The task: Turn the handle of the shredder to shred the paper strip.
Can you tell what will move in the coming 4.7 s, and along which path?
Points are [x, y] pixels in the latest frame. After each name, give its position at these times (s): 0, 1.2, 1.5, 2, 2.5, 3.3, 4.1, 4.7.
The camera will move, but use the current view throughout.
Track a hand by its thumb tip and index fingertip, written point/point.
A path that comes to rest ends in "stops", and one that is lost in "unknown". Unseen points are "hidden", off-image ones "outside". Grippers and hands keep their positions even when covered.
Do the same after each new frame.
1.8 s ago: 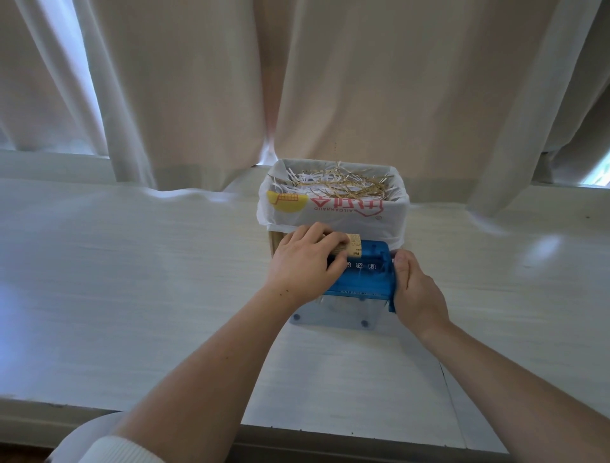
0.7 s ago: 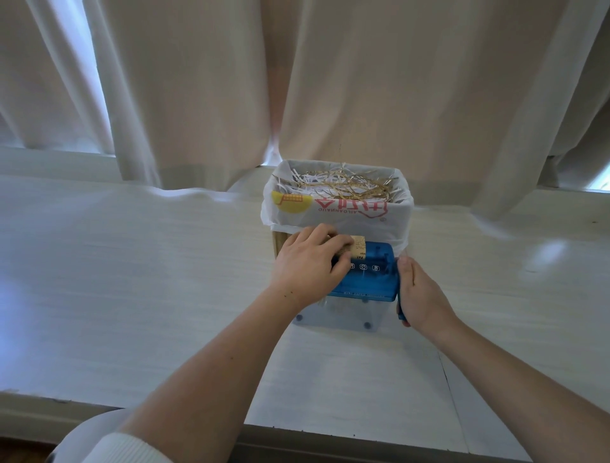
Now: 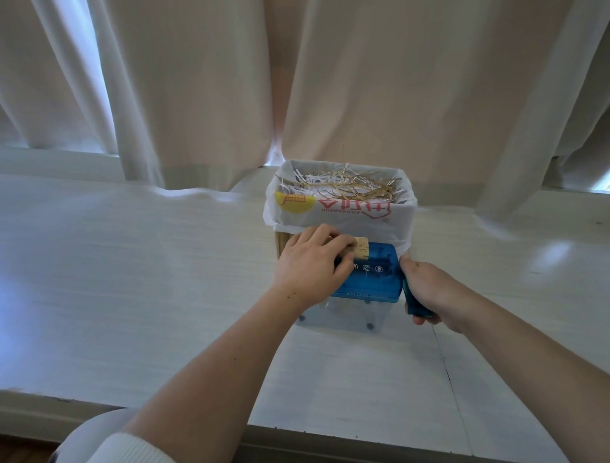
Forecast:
right hand: [405, 251]/[392, 278] [399, 289]/[393, 260] [390, 289]/[394, 255] [398, 271]/[395, 254] [401, 250]/[392, 240] [398, 227]/[389, 239] [418, 249]/[400, 249] [413, 232]/[394, 240]

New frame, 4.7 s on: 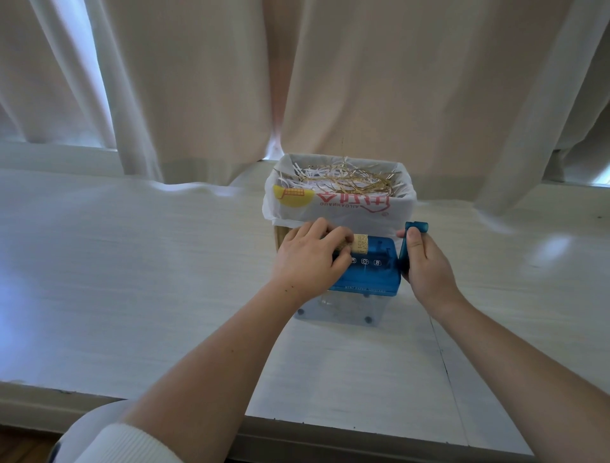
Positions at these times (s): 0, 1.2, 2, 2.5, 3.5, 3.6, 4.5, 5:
right hand: [412, 226]/[393, 234] [403, 229]/[397, 246] [403, 247]/[394, 232] [405, 246]/[394, 233] [405, 245]/[394, 266] [403, 243]/[389, 262] [405, 263]/[389, 256] [404, 257]/[391, 270]

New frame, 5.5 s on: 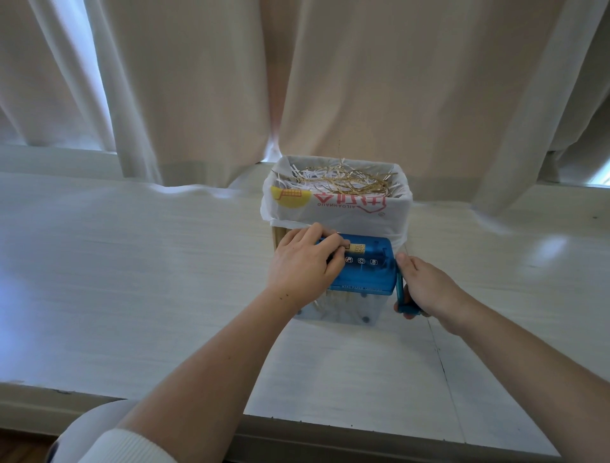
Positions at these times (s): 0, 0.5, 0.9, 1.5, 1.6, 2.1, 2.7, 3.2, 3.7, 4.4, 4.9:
left hand: [340, 245]/[341, 243] [338, 245]/[341, 245] [340, 246]/[342, 238] [357, 262]/[337, 225] [357, 262]/[338, 227] [359, 262]/[334, 217] [357, 261]/[337, 225] [358, 262]/[338, 232] stops
right hand: [400, 248]/[388, 268] [398, 246]/[393, 269] [410, 268]/[398, 247] [397, 300]/[398, 231] [400, 292]/[400, 225] [415, 246]/[416, 217] [404, 215]/[393, 222] [390, 264]/[387, 264] [401, 270]/[389, 260] [400, 273]/[388, 251] [399, 267]/[388, 289]

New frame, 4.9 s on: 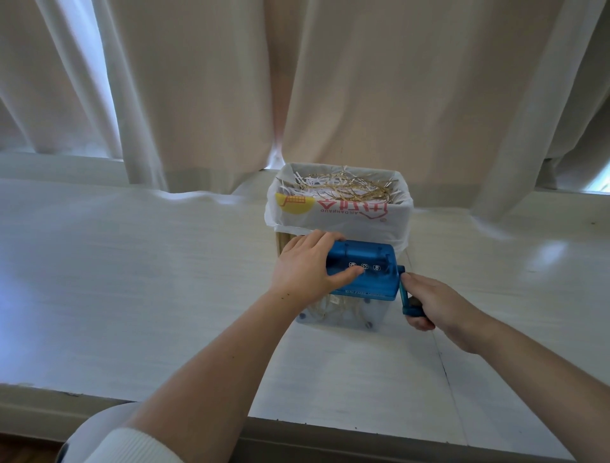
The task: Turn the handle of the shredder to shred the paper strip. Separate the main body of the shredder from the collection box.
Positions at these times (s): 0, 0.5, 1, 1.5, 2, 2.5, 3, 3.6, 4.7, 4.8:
blue shredder body with crank handle: [354, 269] [351, 268] [341, 266] [340, 260] [351, 241] [380, 221] [400, 208] [417, 206] [413, 216] [417, 214]
clear plastic collection box: [342, 311] [342, 311] [339, 308] [337, 304] [338, 290] [343, 291] stops
left hand: [361, 265]/[344, 236] [352, 266]/[334, 217] [323, 309]/[304, 245] [319, 304]/[301, 236] [326, 303]/[298, 237] [347, 224]/[347, 220] [345, 241]/[345, 247] [365, 232]/[365, 229] [368, 206]/[370, 206] [361, 210]/[363, 207]
right hand: [401, 272]/[390, 294] [399, 250]/[401, 253] [323, 297]/[317, 231] [326, 286]/[319, 225] [335, 255]/[324, 206] [365, 217]/[356, 216] [394, 198]/[380, 216] [420, 181]/[399, 215] [404, 194]/[382, 225] [409, 193]/[386, 224]

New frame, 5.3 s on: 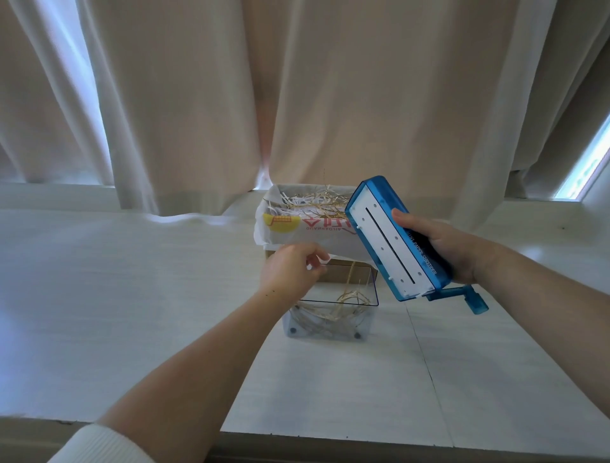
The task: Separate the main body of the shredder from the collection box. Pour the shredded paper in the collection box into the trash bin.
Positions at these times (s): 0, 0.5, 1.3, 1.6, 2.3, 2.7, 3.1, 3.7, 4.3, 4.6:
blue shredder body with crank handle: [397, 239] [416, 244] [429, 309] [419, 328] stops
clear plastic collection box: [331, 303] [331, 303] [331, 303] [331, 303] [331, 293] [335, 214] [339, 131] [332, 155] [313, 131] [327, 119]
bunch of tan shredded paper: [335, 311] [335, 311] [335, 311] [335, 311] [332, 309] [336, 244] [338, 164] [330, 198] [325, 207] [325, 207]
left hand: [327, 263]/[328, 259] [313, 269]/[323, 256] [312, 299]/[290, 252] [305, 328]/[282, 267] [299, 326]/[295, 283] [290, 231]/[289, 213] [298, 123]/[300, 151] [314, 137]/[293, 164] [291, 109]/[281, 133] [288, 86]/[288, 112]
right hand: [392, 218]/[377, 244] [409, 223]/[393, 248] [395, 301]/[429, 283] [383, 323]/[416, 291] [357, 322]/[367, 300] [371, 241]/[373, 227] [360, 169]/[374, 142] [353, 142]/[360, 168] [337, 123]/[343, 145] [356, 122]/[358, 136]

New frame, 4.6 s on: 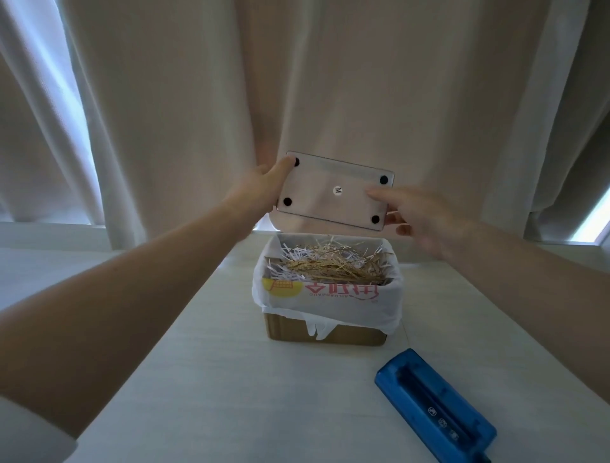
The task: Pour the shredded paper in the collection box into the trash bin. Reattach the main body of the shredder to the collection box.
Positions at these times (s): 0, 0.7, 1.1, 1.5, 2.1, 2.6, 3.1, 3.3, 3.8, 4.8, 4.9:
blue shredder body with crank handle: [435, 408] [435, 408] [435, 408] [435, 408] [435, 408] [435, 408] [435, 408] [435, 408] [429, 410] [331, 352] [332, 355]
clear plastic collection box: [334, 194] [343, 229] [333, 255] [331, 257] [346, 225] [336, 356] [330, 392] [328, 392] [327, 388] [327, 408] [326, 409]
left hand: [289, 153]/[289, 173] [300, 194]/[297, 203] [291, 244]/[299, 254] [291, 246]/[291, 258] [280, 208]/[295, 193] [270, 339]/[290, 322] [278, 374]/[291, 360] [277, 375]/[290, 362] [268, 371]/[282, 360] [274, 322]/[288, 318] [278, 326]/[287, 321]
right hand: [365, 191]/[367, 202] [391, 206]/[379, 211] [370, 248]/[360, 259] [365, 249]/[364, 240] [399, 226]/[400, 202] [388, 351]/[390, 317] [373, 384]/[378, 355] [371, 386]/[373, 358] [404, 422]/[429, 361] [320, 383]/[311, 310] [320, 385]/[308, 316]

